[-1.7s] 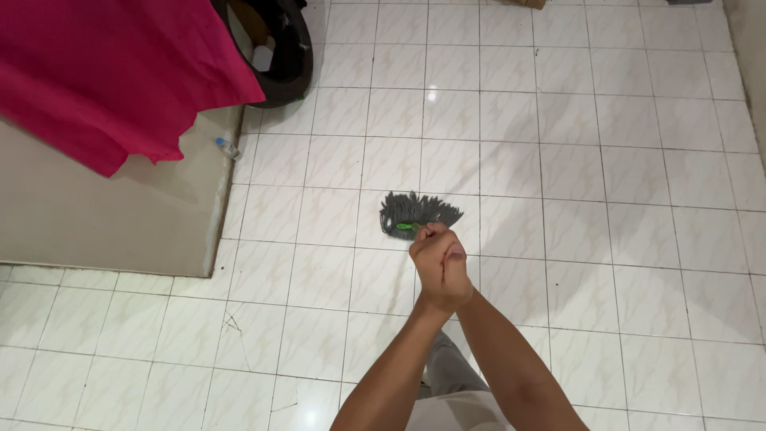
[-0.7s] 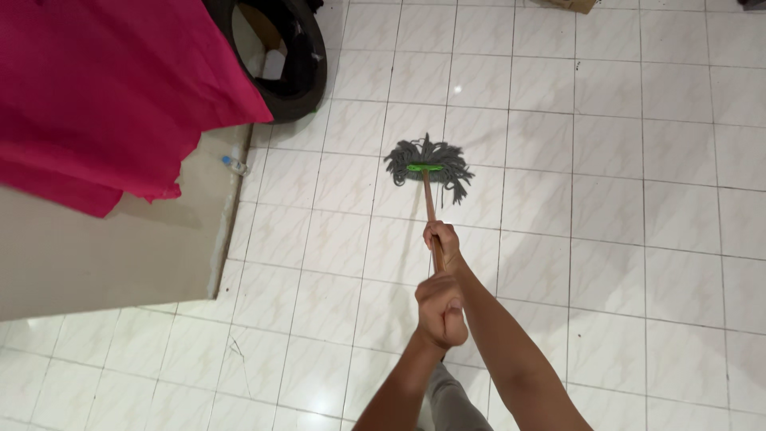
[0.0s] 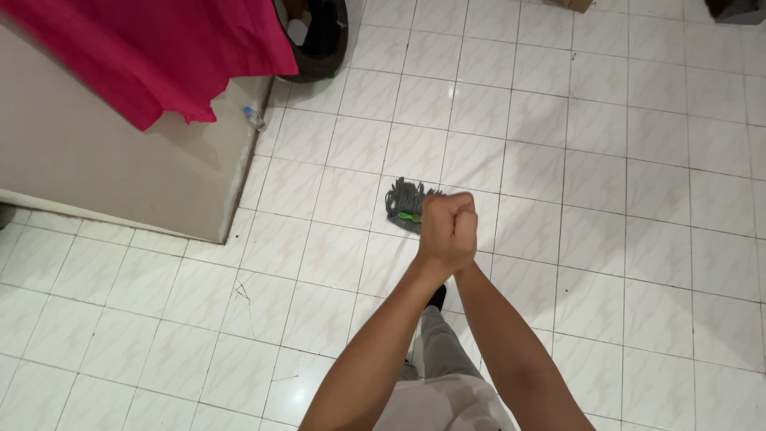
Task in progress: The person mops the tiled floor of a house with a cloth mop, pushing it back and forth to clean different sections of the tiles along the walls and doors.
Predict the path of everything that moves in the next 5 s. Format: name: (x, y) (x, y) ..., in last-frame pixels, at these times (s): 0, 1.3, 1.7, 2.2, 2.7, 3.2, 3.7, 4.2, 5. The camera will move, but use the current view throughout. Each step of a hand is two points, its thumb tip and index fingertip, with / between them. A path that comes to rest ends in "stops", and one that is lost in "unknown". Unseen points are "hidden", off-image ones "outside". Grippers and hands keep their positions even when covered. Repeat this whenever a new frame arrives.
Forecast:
grey string mop with green clamp and wooden handle: (413, 215) (414, 145) (411, 166) (376, 213) (387, 195) (393, 152) (394, 145) (363, 196) (371, 178)
left hand: (465, 213)/(459, 227) (431, 241)/(426, 248) (425, 251)/(420, 256) (410, 203)/(405, 216) (399, 244)/(391, 251) (405, 237)/(396, 244) (399, 238)/(399, 241) (390, 200)/(384, 213) (381, 207)/(375, 213)
right hand: (445, 223)/(442, 231) (421, 198)/(417, 212) (419, 206)/(415, 220) (408, 217)/(407, 225) (403, 213)/(400, 229) (405, 198)/(399, 213) (402, 196)/(399, 209) (392, 212)/(392, 220) (391, 194)/(393, 206)

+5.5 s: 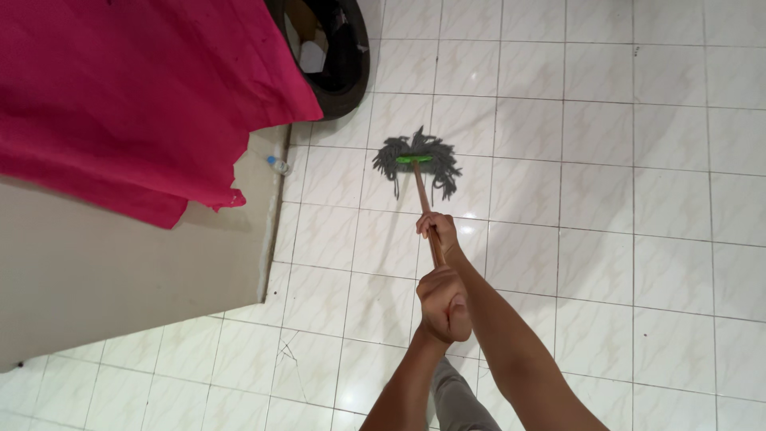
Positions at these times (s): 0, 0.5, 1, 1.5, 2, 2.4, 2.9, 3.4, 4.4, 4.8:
grey string mop with green clamp and wooden handle: (416, 169) (413, 199) (393, 255) (403, 232) (400, 183) (405, 172) (378, 237) (380, 253) (391, 158) (387, 185)
left hand: (460, 298)/(455, 303) (442, 295)/(437, 303) (431, 256)/(427, 274) (431, 319)/(426, 325) (430, 307)/(427, 309) (419, 300)/(413, 302) (409, 238)/(406, 254) (412, 278)/(409, 288) (420, 277)/(413, 278) (415, 272)/(409, 278)
right hand: (432, 216)/(426, 234) (422, 221)/(421, 235) (430, 242)/(431, 251) (424, 245)/(419, 262) (419, 228)/(414, 244) (415, 221)/(410, 234) (410, 231)/(406, 237) (425, 246)/(418, 248) (416, 205)/(411, 222) (412, 212)/(408, 229)

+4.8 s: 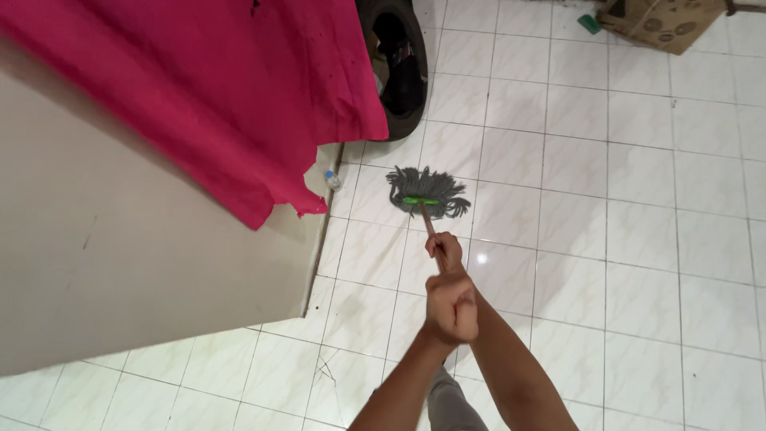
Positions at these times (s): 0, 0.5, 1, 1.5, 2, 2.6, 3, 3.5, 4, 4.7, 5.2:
grey string mop with green clamp and wooden handle: (423, 207) (386, 280) (406, 265) (405, 213) (403, 183) (375, 261) (373, 280) (389, 226) (382, 173) (379, 224) (354, 278)
left hand: (463, 301)/(456, 306) (430, 276)/(426, 292) (420, 311)/(413, 320) (430, 301)/(419, 304) (421, 314)/(415, 314) (411, 246)/(404, 263) (407, 311)/(400, 324) (395, 305)/(388, 308) (398, 292)/(390, 293) (391, 316)/(385, 321) (374, 319)/(364, 334)
right hand: (436, 235)/(430, 253) (424, 265)/(423, 267) (413, 269)/(409, 282) (416, 236)/(409, 252) (411, 233)/(404, 246) (402, 251)/(398, 255) (414, 289)/(418, 298) (397, 248)/(396, 258) (394, 226)/(388, 237) (395, 246)/(391, 262) (389, 289)/(389, 297)

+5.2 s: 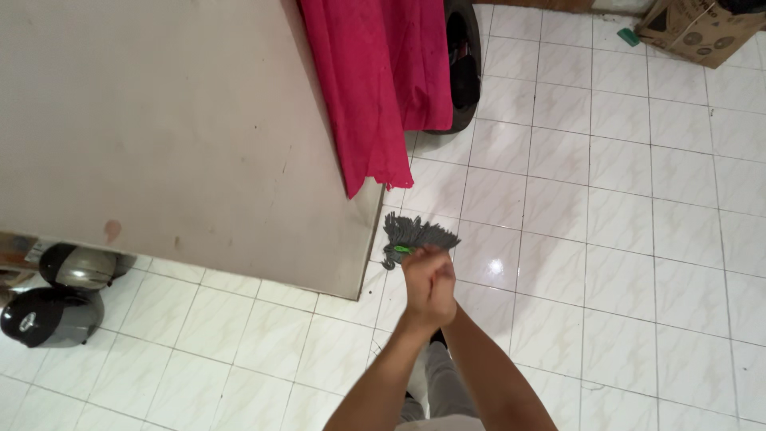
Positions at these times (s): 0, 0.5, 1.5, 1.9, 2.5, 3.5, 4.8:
grey string mop with green clamp and wooden handle: (408, 244) (423, 202) (416, 202) (407, 228) (420, 214) (417, 222) (410, 291)
left hand: (446, 268)/(435, 282) (445, 285)/(436, 285) (435, 286)/(432, 287) (429, 258)/(425, 273) (437, 291)/(428, 296) (432, 294)/(426, 301) (448, 420)/(437, 426)
right hand: (430, 263)/(429, 271) (424, 233)/(418, 251) (418, 235)/(414, 249) (413, 256)/(415, 267) (420, 237)/(414, 252) (421, 241)/(417, 255) (422, 305)/(416, 326)

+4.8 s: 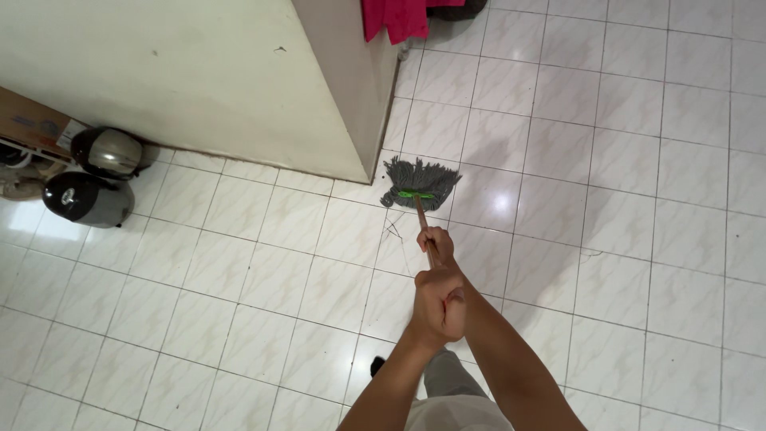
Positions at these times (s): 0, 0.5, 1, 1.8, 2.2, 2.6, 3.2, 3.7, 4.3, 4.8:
grey string mop with green clamp and wooden handle: (419, 201) (411, 229) (414, 202) (400, 193) (386, 253) (393, 245) (406, 169) (414, 193) (392, 262) (426, 220)
left hand: (454, 295)/(443, 301) (444, 335)/(434, 337) (446, 317)/(436, 317) (412, 302)/(408, 306) (386, 332)/(383, 342) (391, 359)/(385, 358) (421, 319)/(408, 323) (418, 299)/(411, 309) (389, 310)/(383, 321) (435, 348)/(427, 350)
right hand: (430, 226)/(424, 246) (424, 248)/(415, 267) (422, 235)/(415, 251) (405, 230)/(399, 244) (390, 265)/(391, 277) (403, 262)/(392, 282) (410, 231)/(409, 246) (415, 230)/(412, 247) (393, 275)/(401, 281) (432, 250)/(425, 268)

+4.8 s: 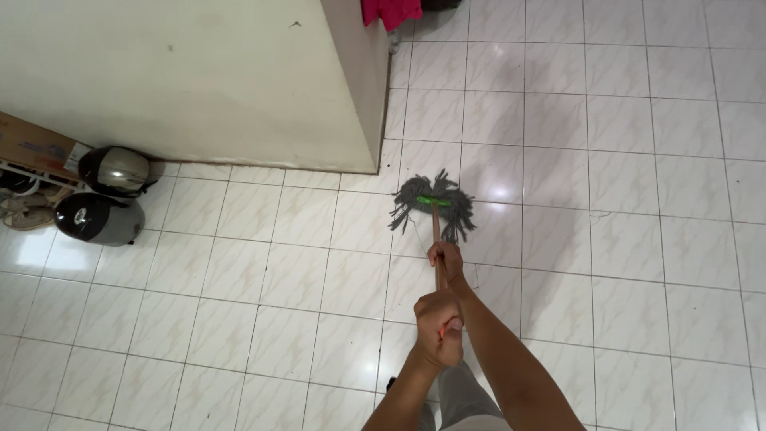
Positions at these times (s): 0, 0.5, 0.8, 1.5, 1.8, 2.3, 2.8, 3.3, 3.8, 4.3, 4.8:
grey string mop with green clamp and wooden handle: (434, 210) (441, 170) (436, 186) (435, 247) (433, 239) (435, 200) (390, 245) (378, 256) (374, 209) (369, 211) (350, 271)
left hand: (458, 323)/(450, 327) (460, 312)/(456, 314) (454, 296)/(452, 303) (465, 320)/(454, 329) (468, 313)/(458, 318) (475, 308)/(465, 313) (423, 343)/(416, 350) (400, 354)/(393, 359) (391, 325)/(386, 328) (387, 316)/(382, 323) (363, 345)/(362, 355)
right hand: (441, 241)/(435, 260) (441, 229)/(440, 242) (437, 228)/(435, 244) (441, 262)/(443, 273) (445, 253)/(442, 267) (441, 232)/(436, 248) (405, 259)/(402, 278) (398, 265)/(393, 284) (393, 244)/(386, 258) (392, 241)/(385, 259) (374, 287)/(373, 290)

